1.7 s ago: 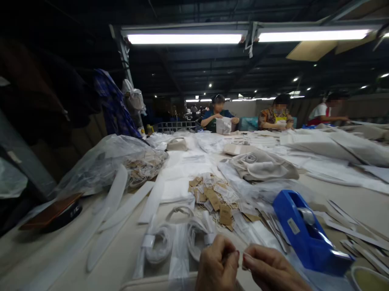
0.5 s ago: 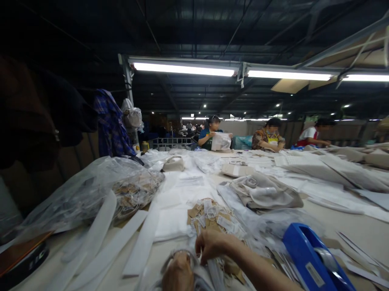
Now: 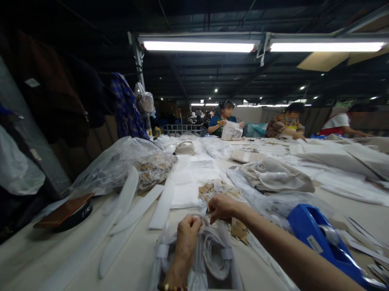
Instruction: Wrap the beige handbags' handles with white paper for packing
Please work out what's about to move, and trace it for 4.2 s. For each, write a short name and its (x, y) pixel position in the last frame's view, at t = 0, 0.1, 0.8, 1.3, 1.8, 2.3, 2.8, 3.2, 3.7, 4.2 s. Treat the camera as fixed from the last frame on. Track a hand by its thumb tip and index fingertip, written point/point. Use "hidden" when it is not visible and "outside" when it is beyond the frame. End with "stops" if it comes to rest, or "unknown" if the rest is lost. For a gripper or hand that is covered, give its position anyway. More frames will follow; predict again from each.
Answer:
beige handbag with wrapped straps: (199, 271) (198, 276) (195, 263) (197, 264) (195, 281) outside outside outside outside outside
brown paper hang tag: (210, 217) (212, 221) (206, 219) (208, 217) (204, 228) (202, 229) (199, 233) (200, 230) (195, 233) hidden
left hand: (199, 220)/(199, 227) (200, 220)/(200, 226) (196, 220)/(198, 224) (199, 222)/(200, 226) (198, 222)/(199, 224) (193, 227)/(194, 232) (194, 229)/(198, 232) (198, 240)/(204, 237) (204, 270)/(204, 232) (190, 235)/(196, 242)
right hand: (211, 224)/(212, 217) (208, 219)/(211, 214) (201, 229)/(203, 228) (206, 220)/(211, 220) (203, 221)/(202, 220) (201, 226)/(202, 222) (197, 219)/(197, 221) (197, 217)/(197, 216) (203, 233)/(199, 216) (199, 230)/(197, 222)

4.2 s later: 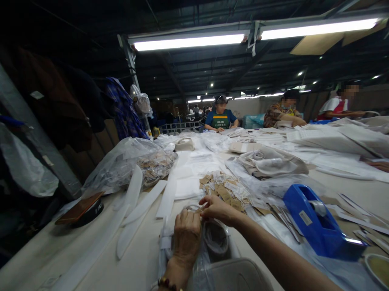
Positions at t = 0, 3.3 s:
beige handbag with wrapped straps: (210, 273) (205, 264)
white foam paper strip: (146, 202) (149, 185)
left hand: (193, 216)/(198, 221) (148, 207)/(148, 217)

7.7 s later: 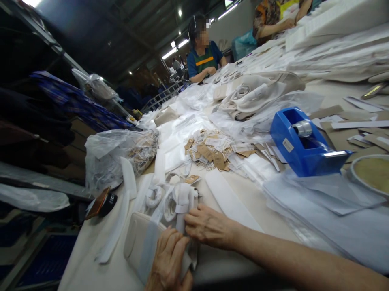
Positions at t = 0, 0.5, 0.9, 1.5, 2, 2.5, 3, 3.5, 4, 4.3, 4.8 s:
beige handbag with wrapped straps: (155, 238) (156, 234) (157, 231) (159, 227) (159, 227) (155, 225) (156, 227) (156, 242) (147, 228) (144, 230) (150, 230)
left hand: (180, 263)/(188, 242) (172, 264)/(173, 260) (162, 254)/(165, 261) (148, 252)/(161, 251) (164, 240)/(164, 239) (160, 241)/(168, 232) (163, 236)/(168, 237) (150, 277)/(156, 233) (173, 236)/(173, 226) (167, 233)/(175, 236) (175, 241)/(183, 244)
right hand: (187, 233)/(192, 235) (184, 228)/(188, 229) (185, 219)/(187, 223) (187, 217)/(187, 221) (187, 217)/(187, 221) (187, 216)/(187, 221) (182, 231)/(180, 226) (180, 233)/(180, 235) (187, 223)/(187, 224) (190, 223)/(190, 226) (186, 230)/(185, 229)

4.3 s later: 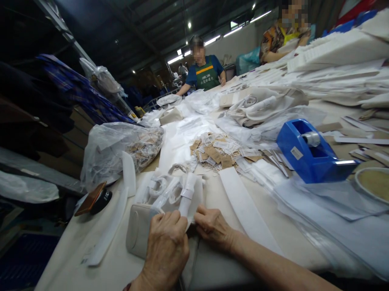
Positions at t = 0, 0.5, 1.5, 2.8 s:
beige handbag with wrapped straps: (152, 226) (158, 227) (183, 236) (192, 207)
white foam paper strip: (246, 209) (246, 209) (246, 209) (225, 206)
left hand: (179, 230)/(186, 235) (187, 240)/(195, 244) (190, 216)/(186, 197) (212, 225)/(212, 229)
right hand: (198, 223)/(198, 226) (194, 230)/(193, 229) (228, 227)/(214, 221) (226, 226)/(219, 210)

